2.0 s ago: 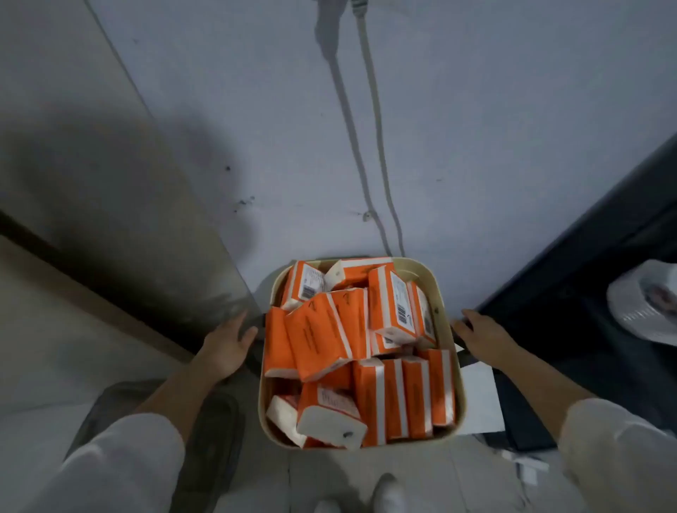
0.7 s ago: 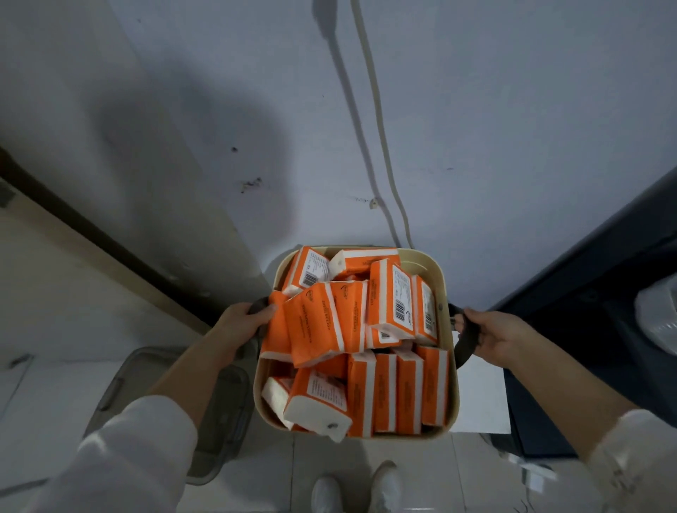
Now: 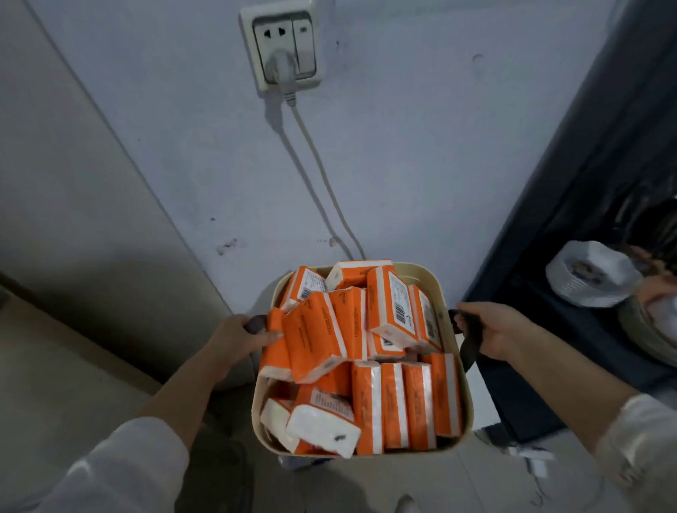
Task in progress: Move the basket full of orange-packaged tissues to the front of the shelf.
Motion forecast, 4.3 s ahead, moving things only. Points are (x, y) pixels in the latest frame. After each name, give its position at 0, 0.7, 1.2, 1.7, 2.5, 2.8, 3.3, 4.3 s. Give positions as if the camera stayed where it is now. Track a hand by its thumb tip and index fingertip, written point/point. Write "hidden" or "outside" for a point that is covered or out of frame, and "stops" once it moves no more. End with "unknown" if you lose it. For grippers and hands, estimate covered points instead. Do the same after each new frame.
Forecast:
beige basket with dark handles: (362, 360) (456, 450) outside outside hidden hidden hidden hidden
orange tissue pack: (391, 306) (538, 415) outside outside hidden hidden hidden hidden
orange tissue pack: (358, 274) (512, 345) outside outside hidden hidden hidden hidden
orange tissue pack: (349, 320) (473, 394) outside outside hidden hidden hidden hidden
orange tissue pack: (314, 337) (419, 382) outside outside outside hidden hidden hidden
orange tissue pack: (424, 319) (578, 464) outside outside hidden hidden hidden hidden
orange tissue pack: (304, 288) (436, 325) outside outside hidden hidden hidden hidden
left hand: (285, 337)/(270, 333) (386, 325)/(371, 340) (609, 427)/(580, 435) outside outside unknown
right hand: (454, 309)/(455, 313) (649, 502)/(641, 499) outside unknown

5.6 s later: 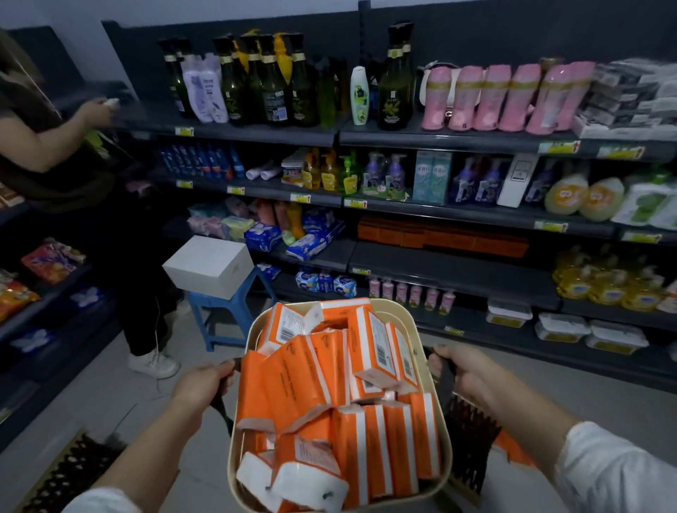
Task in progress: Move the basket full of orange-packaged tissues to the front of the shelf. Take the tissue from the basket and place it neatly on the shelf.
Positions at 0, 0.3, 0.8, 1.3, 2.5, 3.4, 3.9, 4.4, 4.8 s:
beige basket with dark handles: (340, 407) (346, 357) (333, 291) (325, 265) (336, 263) (341, 319) (347, 329) stops
orange tissue pack: (372, 346) (376, 307) (361, 262) (347, 239) (350, 239) (338, 296) (340, 308) stops
orange tissue pack: (336, 313) (346, 278) (341, 234) (328, 216) (330, 224) (319, 290) (322, 308) stops
orange tissue pack: (333, 364) (341, 316) (329, 259) (320, 236) (331, 241) (332, 305) (337, 318) stops
orange tissue pack: (295, 384) (310, 330) (305, 266) (299, 244) (315, 252) (325, 320) (334, 334) stops
orange tissue pack: (402, 359) (402, 318) (376, 267) (361, 242) (361, 234) (346, 287) (347, 301) stops
orange tissue pack: (281, 328) (300, 284) (302, 230) (295, 214) (305, 228) (304, 305) (313, 324) stops
left hand: (233, 362)/(235, 376) (259, 312)/(260, 323) (275, 253)/(271, 256) (271, 233)/(268, 236) (287, 245)/(289, 248) (303, 326)/(309, 329) (315, 342)/(321, 347) (319, 330)/(306, 338) (332, 309)/(319, 311)
right hand: (435, 351)/(433, 352) (429, 310)/(428, 308) (400, 267)/(396, 262) (381, 241)/(379, 237) (380, 238)/(376, 235) (359, 287)/(359, 284) (354, 295)/(355, 294) (365, 294)/(368, 293) (365, 293)/(365, 292)

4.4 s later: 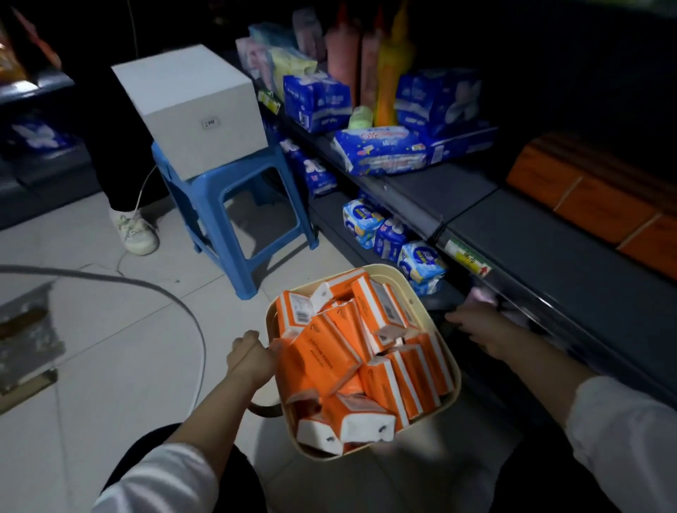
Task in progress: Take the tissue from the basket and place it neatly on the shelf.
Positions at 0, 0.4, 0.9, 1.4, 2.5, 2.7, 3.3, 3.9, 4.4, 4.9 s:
orange tissue pack: (378, 309) (378, 309) (378, 309) (380, 295) (283, 255) (284, 263) (292, 244) (375, 276) (401, 247) (413, 240)
orange tissue pack: (338, 288) (338, 288) (338, 288) (338, 288) (336, 284) (334, 287) (362, 250) (419, 270) (492, 197) (524, 176)
left hand: (282, 337)/(255, 332) (309, 320)/(285, 302) (319, 290)/(309, 281) (337, 269)/(328, 261) (282, 239)/(261, 231) (283, 246)/(262, 238) (283, 223)/(253, 199) (402, 259)/(386, 235) (400, 247)/(385, 209) (413, 243)/(379, 206)
right hand: (443, 317)/(449, 320) (435, 327)/(439, 326) (386, 316)/(401, 298) (378, 311)/(383, 305) (363, 282)/(346, 250) (354, 281)/(333, 254) (367, 243)/(369, 245) (436, 252)/(426, 249) (504, 213)/(517, 183) (545, 179)/(550, 152)

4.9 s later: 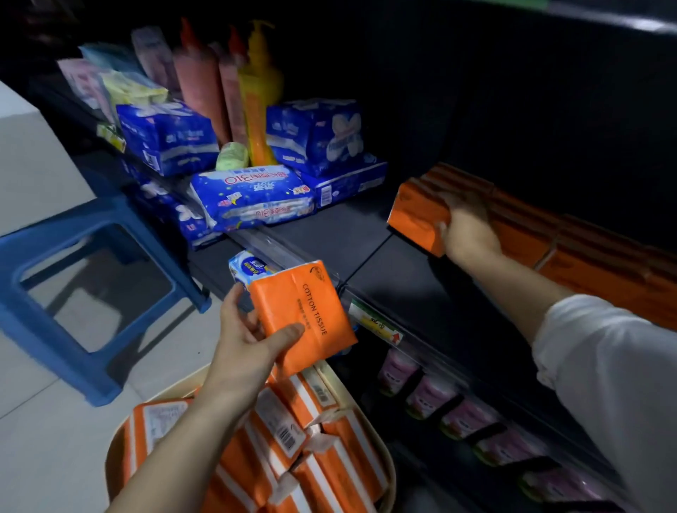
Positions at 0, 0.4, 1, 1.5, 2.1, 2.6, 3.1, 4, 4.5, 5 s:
orange tissue pack: (303, 316) (306, 314) (307, 318) (409, 242) (415, 236) (423, 229) stops
orange tissue pack: (420, 218) (420, 223) (434, 211) stops
orange tissue pack: (251, 457) (251, 457) (251, 457) (251, 457) (251, 457) (251, 457) (247, 437) (303, 384) (338, 319) (414, 248)
orange tissue pack: (222, 492) (222, 492) (222, 492) (222, 492) (222, 492) (222, 492) (222, 490) (298, 456) (326, 381) (305, 346)
left hand: (299, 328)/(248, 278) (301, 324)/(274, 285) (299, 336)/(272, 291) (299, 351)/(294, 313) (281, 366)/(282, 331) (213, 395)/(214, 357) (177, 506)/(202, 422) (268, 495)/(282, 430) (314, 407)/(310, 360) (293, 347)/(274, 325)
right hand: (441, 221)/(440, 190) (439, 230)/(449, 200) (326, 335)/(339, 297) (429, 253)/(435, 215) (434, 240)/(441, 212) (298, 366)/(310, 330) (218, 451)/(246, 397) (293, 391)/(282, 358) (365, 331)/(365, 301) (430, 260)/(443, 237)

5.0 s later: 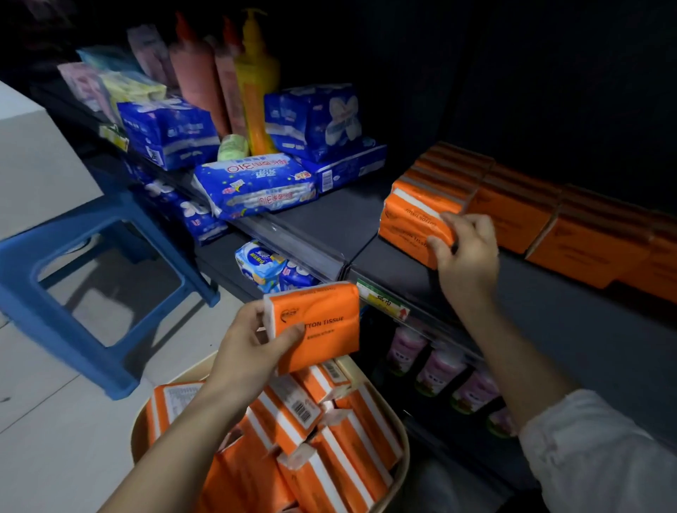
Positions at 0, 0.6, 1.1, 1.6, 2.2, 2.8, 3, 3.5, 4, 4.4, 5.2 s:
orange tissue pack: (314, 325) (322, 326) (323, 326) (402, 239) (402, 241) (402, 235) stops
orange tissue pack: (326, 379) (326, 379) (326, 379) (326, 379) (326, 379) (326, 379) (326, 379) (283, 379) (291, 329) (299, 331) (380, 245)
orange tissue pack: (175, 407) (175, 407) (175, 407) (175, 407) (175, 407) (175, 407) (175, 407) (182, 401) (197, 366) (222, 348) (262, 316)
left hand: (303, 321)/(283, 302) (303, 320)/(283, 305) (301, 318)/(282, 296) (298, 357)/(297, 322) (290, 357)/(289, 328) (170, 369)/(161, 344) (166, 391)/(148, 372) (188, 404)/(173, 395) (224, 352)/(209, 337) (280, 340)/(236, 311) (260, 302)/(249, 294)
right hand: (432, 234)/(445, 211) (434, 239)/(442, 208) (332, 330)/(318, 276) (425, 247)/(423, 213) (417, 250)/(429, 219) (262, 373)/(276, 332) (248, 422)/(259, 358) (283, 393)/(279, 342) (312, 343)/(290, 323) (319, 332)/(305, 306) (400, 263)/(393, 223)

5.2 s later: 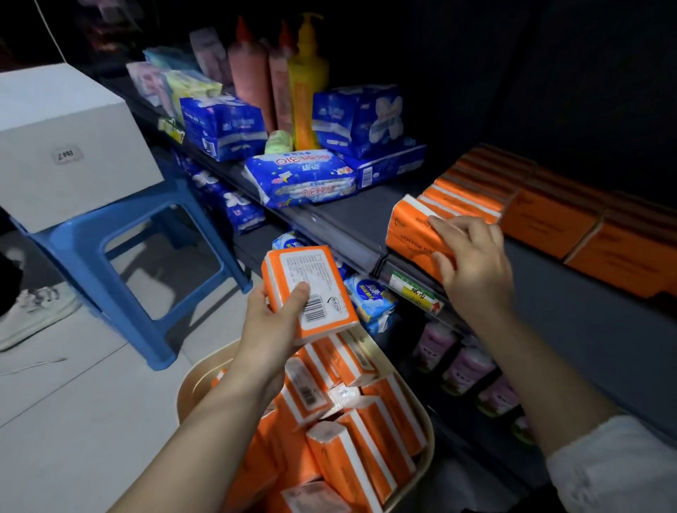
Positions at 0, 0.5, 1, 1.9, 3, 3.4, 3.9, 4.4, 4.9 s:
orange tissue pack: (310, 293) (326, 291) (360, 303) (398, 306) (538, 228) (538, 229) (538, 235) stops
left hand: (306, 281)/(295, 275) (312, 288)/(304, 273) (352, 336)/(362, 308) (385, 312)/(372, 303) (442, 262)/(453, 229) (426, 284)/(446, 234) (329, 360)/(327, 330) (291, 381)/(285, 351) (277, 393)/(272, 356)
right hand: (438, 257)/(434, 217) (431, 260)/(441, 217) (382, 299)/(377, 289) (434, 337)/(443, 275) (564, 229)/(558, 195) (560, 236)/(569, 200) (455, 323)/(452, 291) (337, 424)/(355, 389) (323, 446)/(332, 418)

